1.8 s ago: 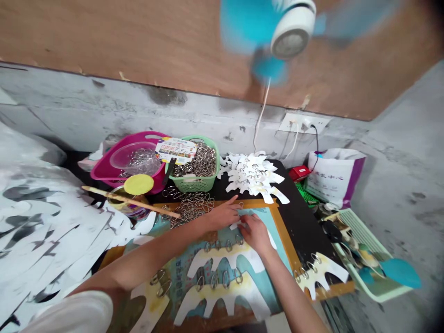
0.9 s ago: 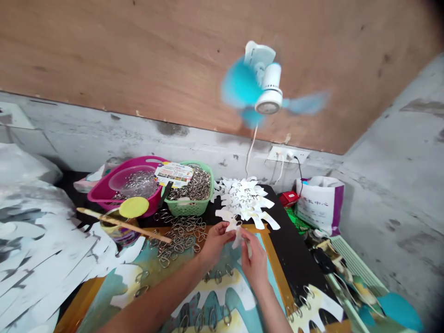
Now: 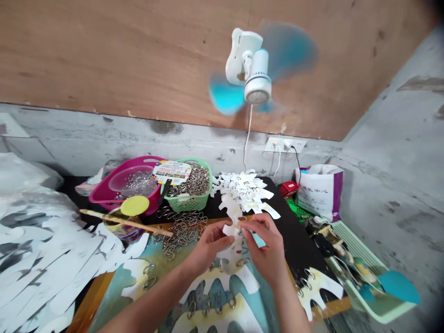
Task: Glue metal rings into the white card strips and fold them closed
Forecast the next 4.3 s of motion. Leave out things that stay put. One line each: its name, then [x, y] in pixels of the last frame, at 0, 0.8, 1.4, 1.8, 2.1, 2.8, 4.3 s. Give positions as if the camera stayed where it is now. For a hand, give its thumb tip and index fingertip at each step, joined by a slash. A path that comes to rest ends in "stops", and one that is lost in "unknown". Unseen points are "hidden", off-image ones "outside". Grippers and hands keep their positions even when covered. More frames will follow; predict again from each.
white card strip with metal rings: [235, 228] [235, 232] [236, 231] [237, 234] [240, 235] [240, 232] [241, 239]
left hand: [235, 237]/[233, 227] [235, 244]/[232, 244] [221, 230]/[231, 228] [239, 239]/[243, 244] [237, 244]/[237, 255] [238, 245]/[238, 252] [245, 253]/[238, 237]
right hand: [248, 231]/[239, 225] [242, 231]/[244, 222] [243, 230]/[252, 208] [247, 238]/[249, 208] [242, 243]/[246, 212] [243, 237]/[245, 213] [247, 240]/[255, 223]

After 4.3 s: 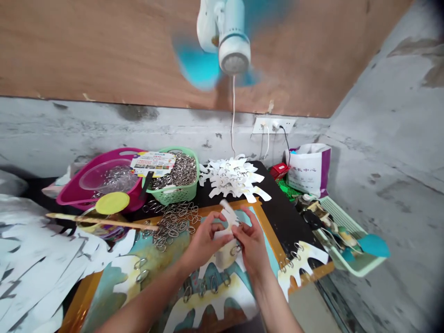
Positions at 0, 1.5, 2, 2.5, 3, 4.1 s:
white card strip with metal rings: [230, 225] [237, 222] [253, 223] stops
white card strip with metal rings: [221, 259] [221, 259] [221, 259] [221, 259] [221, 259] [211, 259]
left hand: [234, 238]/[227, 223] [209, 222]/[216, 225] [203, 234]/[218, 231] [219, 280]/[233, 248] [182, 263]/[183, 253] [188, 266]/[187, 249]
right hand: [235, 226]/[244, 208] [243, 222]/[244, 224] [229, 243]/[226, 230] [251, 238]/[247, 254] [255, 257]/[249, 252] [241, 267]/[233, 257]

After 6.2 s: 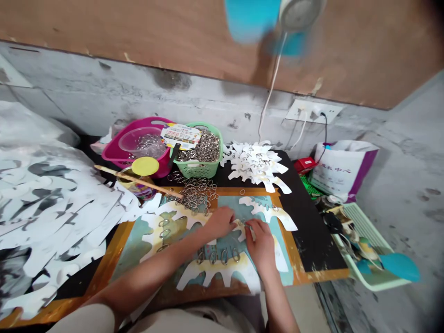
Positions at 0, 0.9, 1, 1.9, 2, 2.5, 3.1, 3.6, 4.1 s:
left hand: [236, 225]/[233, 224] [241, 237]/[236, 224] [237, 239]/[235, 222] [235, 229]/[235, 233] stops
right hand: [250, 227]/[245, 224] [244, 227]/[241, 227] [243, 229]/[239, 231] [247, 233]/[239, 228] [242, 231]/[236, 231] [241, 235]/[238, 239] [239, 230]/[240, 236] [243, 238]/[239, 236] [244, 235]/[242, 240]

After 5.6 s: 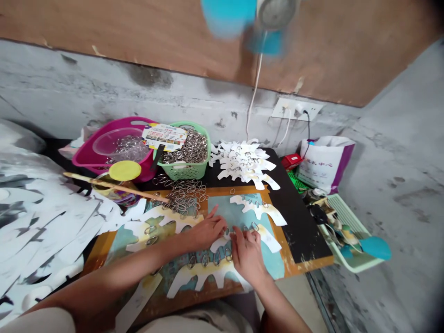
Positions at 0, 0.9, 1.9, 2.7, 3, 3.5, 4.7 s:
white card strip with metal rings: [250, 233] [246, 233] [228, 248] [235, 224] [236, 225] [230, 222] [245, 225]
left hand: [222, 230]/[223, 234] [218, 249]/[225, 238] [225, 249]/[228, 259] [227, 229]/[232, 235] [240, 222]/[232, 223] [231, 216]/[225, 213] [249, 258]/[232, 220]
right hand: [237, 245]/[232, 228] [236, 229]/[235, 225] [238, 242]/[240, 249] [242, 218]/[246, 230] [251, 211]/[242, 219] [246, 214]/[250, 206] [255, 222]/[253, 227]

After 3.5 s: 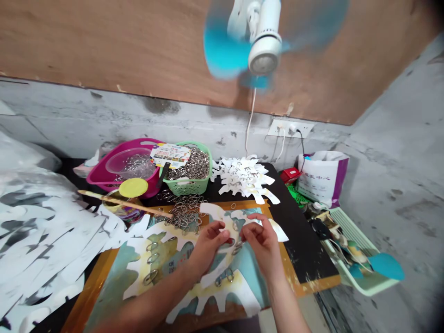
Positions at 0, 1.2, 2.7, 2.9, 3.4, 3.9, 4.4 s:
white card strip with metal rings: [231, 237] [246, 239] [257, 253] stops
left hand: [232, 230]/[226, 227] [250, 273]/[233, 235] [241, 249]/[240, 252] [242, 249]/[240, 252] [242, 248]/[241, 252] [239, 249]/[241, 248] [237, 252]/[240, 252]
right hand: [246, 228]/[250, 220] [255, 237]/[254, 242] [251, 254]/[245, 245] [249, 250]/[243, 250] [256, 255]/[246, 251] [251, 256]/[246, 241] [250, 263]/[240, 253]

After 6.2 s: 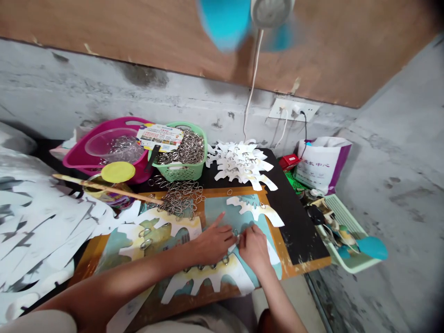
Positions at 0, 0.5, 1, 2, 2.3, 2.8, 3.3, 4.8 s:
left hand: [227, 245]/[234, 245] [224, 244]/[233, 241] [229, 244]/[232, 243] [233, 237]/[233, 242] [232, 240]/[232, 244] [231, 248]/[237, 242] [231, 248]/[238, 241] [229, 242]/[233, 243]
right hand: [246, 236]/[244, 240] [245, 240]/[237, 233] [248, 249]/[238, 237] [244, 239]/[235, 234] [244, 239]/[237, 240] [251, 247]/[240, 240] [247, 239]/[244, 229] [247, 240]/[242, 240]

